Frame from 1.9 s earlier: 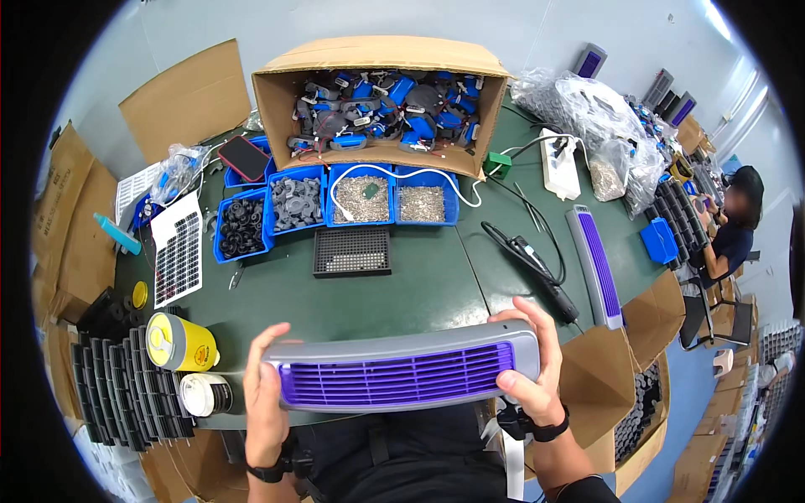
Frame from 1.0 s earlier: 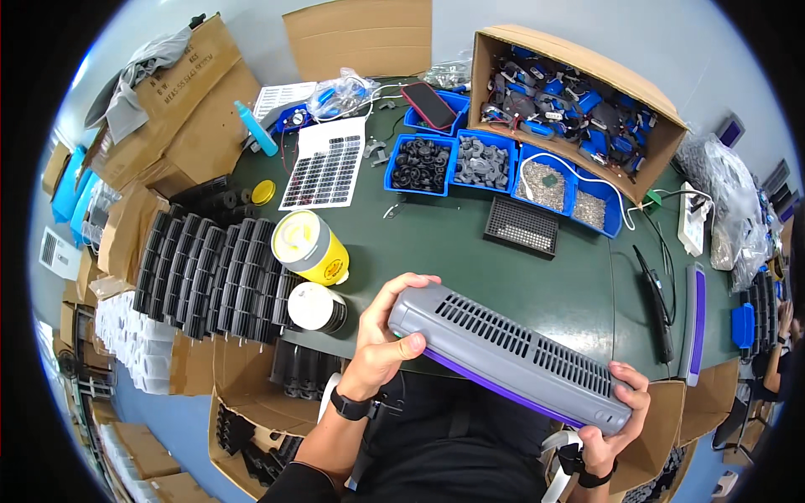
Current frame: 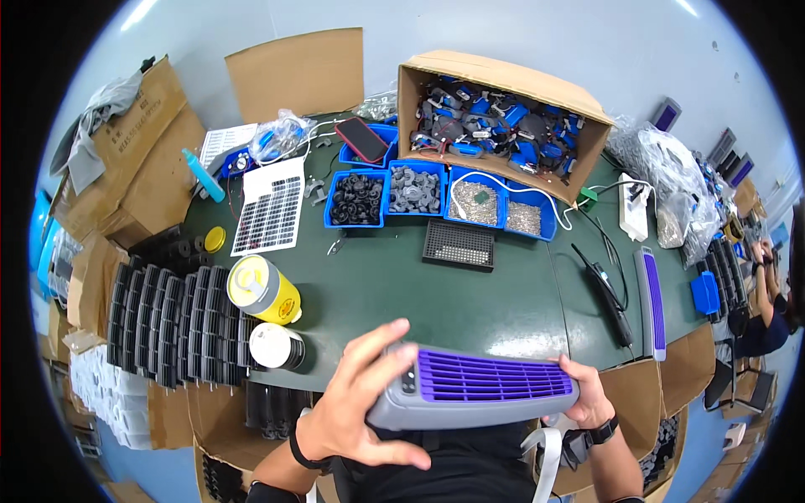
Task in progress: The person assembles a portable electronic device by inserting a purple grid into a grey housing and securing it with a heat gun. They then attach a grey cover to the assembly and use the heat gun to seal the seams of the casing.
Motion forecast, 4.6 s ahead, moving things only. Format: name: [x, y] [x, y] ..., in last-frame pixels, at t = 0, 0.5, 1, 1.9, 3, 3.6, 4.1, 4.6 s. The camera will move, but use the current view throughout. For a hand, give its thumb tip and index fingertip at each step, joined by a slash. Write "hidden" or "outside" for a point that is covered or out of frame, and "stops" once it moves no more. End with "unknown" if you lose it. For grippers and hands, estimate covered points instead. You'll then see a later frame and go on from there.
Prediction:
grey device housing with purple grille: [475, 387] [499, 390] [479, 313] stops
left hand: [429, 465]/[409, 348] [397, 393]/[385, 336] [412, 260]/[395, 287] [474, 222]/[476, 219] [487, 252]/[490, 258] [486, 362]/[483, 346] [490, 362]/[485, 348] [486, 364]/[484, 353]
right hand: [563, 355]/[538, 371] [622, 424]/[604, 366] [550, 260]/[542, 293] [571, 323]/[565, 331] [571, 321]/[565, 328] [496, 369]/[507, 357] [497, 368]/[505, 358] [515, 360]/[524, 357]

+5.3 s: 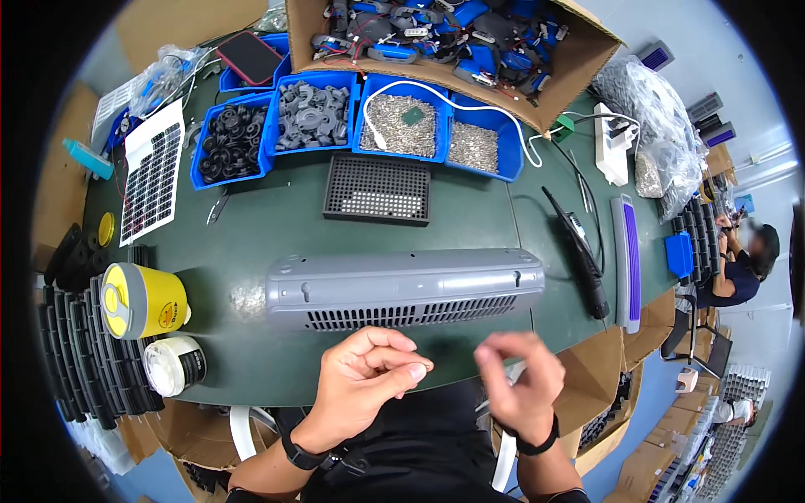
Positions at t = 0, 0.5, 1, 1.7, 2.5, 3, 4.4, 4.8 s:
left hand: [415, 368]/[409, 345] [405, 378]/[403, 357] [389, 368]/[394, 359] [352, 373]/[353, 350] [268, 332]/[265, 307] [290, 345]/[288, 328] stops
right hand: [480, 347]/[490, 341] [419, 383]/[423, 376] [439, 330]/[442, 323] [362, 383]/[357, 374] [344, 330]/[336, 329] [335, 356]/[326, 329] [341, 367]/[336, 361] [341, 354]/[334, 350]

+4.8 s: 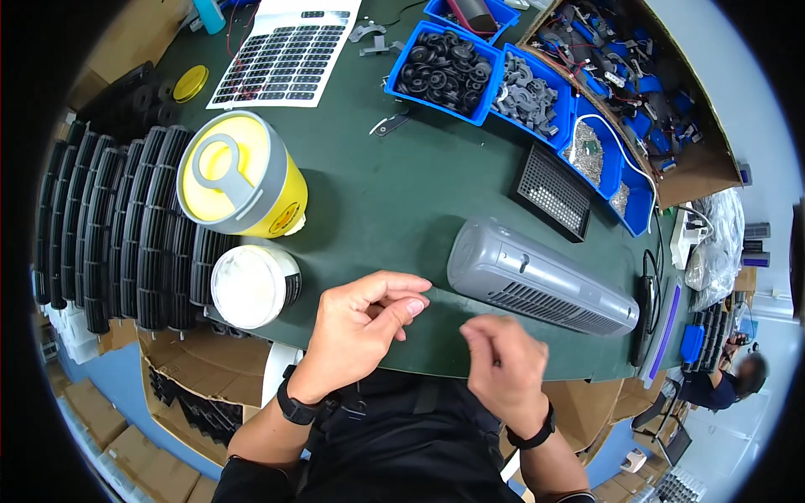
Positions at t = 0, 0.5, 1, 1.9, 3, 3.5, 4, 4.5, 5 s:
left hand: [418, 302]/[424, 282] [417, 300]/[418, 266] [514, 211]/[498, 182] [491, 210]/[480, 200] [567, 208]/[571, 201] [540, 202]/[536, 191] [562, 246]/[558, 241] [582, 212]/[579, 208] [570, 149]/[575, 147]
right hand: [470, 328]/[476, 323] [497, 309]/[514, 309] [539, 342]/[549, 345] [537, 349]/[550, 349] [533, 351]/[546, 350] stops

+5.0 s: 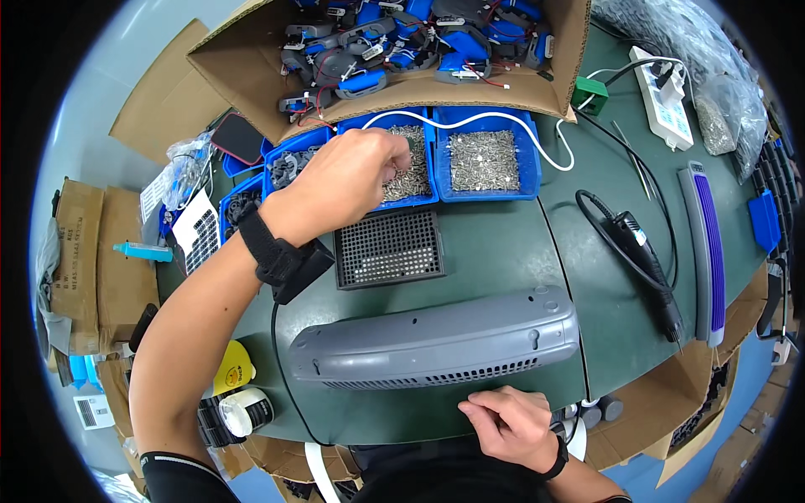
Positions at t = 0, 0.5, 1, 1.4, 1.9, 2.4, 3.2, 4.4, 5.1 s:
grey device housing with purple grille: [433, 342] [433, 342] [433, 342] [440, 331] [464, 333] [465, 334] [454, 337] [455, 342] [442, 371]
black corded electric screwdriver: [649, 275] [649, 275] [649, 275] [647, 249] [695, 406] [659, 448] [659, 402] [661, 406] [653, 417]
left hand: [388, 172]/[396, 163] [519, 283]/[530, 267] [510, 280]/[531, 253] [410, 354]/[395, 303] [468, 353]/[431, 302] [472, 354]/[430, 309] [467, 347]/[428, 304] [468, 348]/[429, 304] [548, 391]/[547, 309]
right hand: [463, 401]/[474, 400] [460, 405]/[471, 400] [471, 413]/[482, 410] [634, 292]/[654, 254] [719, 353]/[714, 329] [653, 392]/[675, 383] [607, 356]/[619, 350] [606, 362]/[612, 355] [617, 400]/[624, 330]

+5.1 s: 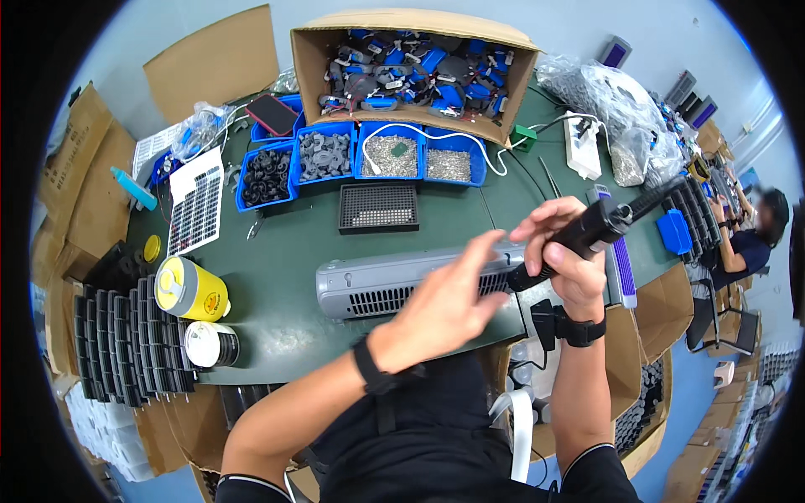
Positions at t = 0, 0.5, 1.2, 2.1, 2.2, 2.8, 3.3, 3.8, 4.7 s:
grey device housing with purple grille: [418, 282] [418, 282] [418, 282] [428, 275] [432, 274] [445, 275] [416, 285] [414, 289] [427, 296]
black corded electric screwdriver: [569, 246] [577, 250] [569, 248] [573, 241] [573, 239] [589, 249] [517, 274] [500, 245] [483, 284]
left hand: [498, 298]/[493, 232] [531, 300]/[519, 243] [535, 303]/[518, 238] [450, 313]/[433, 253] [450, 311]/[433, 253] [465, 293]/[449, 242] [382, 257]/[374, 262] [382, 255]/[374, 261] [396, 264]/[398, 259]
right hand: [545, 251]/[537, 213] [565, 250]/[562, 201] [566, 248]/[565, 210] [553, 250]/[559, 233] [544, 253]/[554, 237] [563, 250]/[568, 232] [463, 261]/[483, 253] [439, 229]/[458, 235] [434, 290]/[461, 251]

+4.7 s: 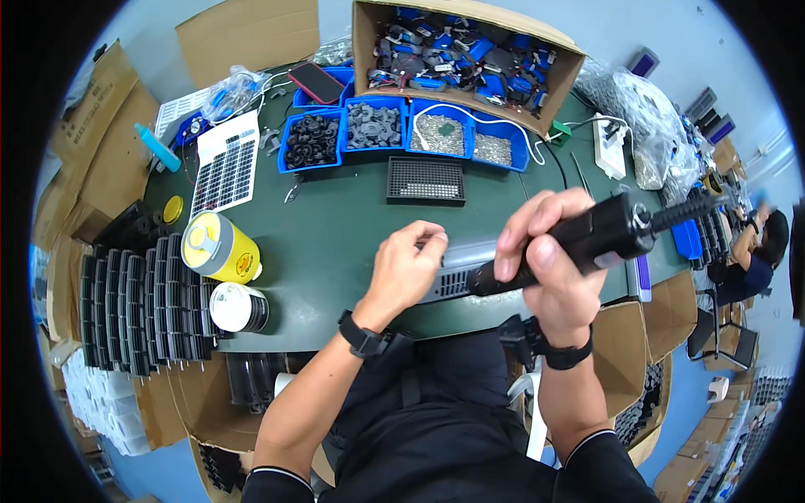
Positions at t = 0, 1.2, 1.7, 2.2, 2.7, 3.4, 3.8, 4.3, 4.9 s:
grey device housing with purple grille: [472, 268] [537, 256] [471, 274] [486, 262] [456, 272] [472, 270] [456, 278] [457, 276] [462, 271]
black corded electric screwdriver: [562, 245] [485, 243] [519, 222] [483, 165] [459, 190] [463, 180] [464, 201] [464, 200] [525, 168]
left hand: [441, 236]/[440, 233] [437, 231]/[441, 231] [420, 235]/[423, 230] [411, 251]/[414, 230] [415, 255]/[417, 229] [417, 254]/[419, 228] [418, 258]/[419, 230] [417, 256]/[417, 228] [383, 252]/[373, 225]
right hand: [522, 246]/[541, 216] [426, 242]/[448, 224] [458, 226]/[486, 190] [436, 162]/[457, 151] [398, 220]/[430, 165] [411, 209]/[431, 176] [409, 214]/[430, 184] [410, 218]/[429, 187] [507, 163]/[510, 150]

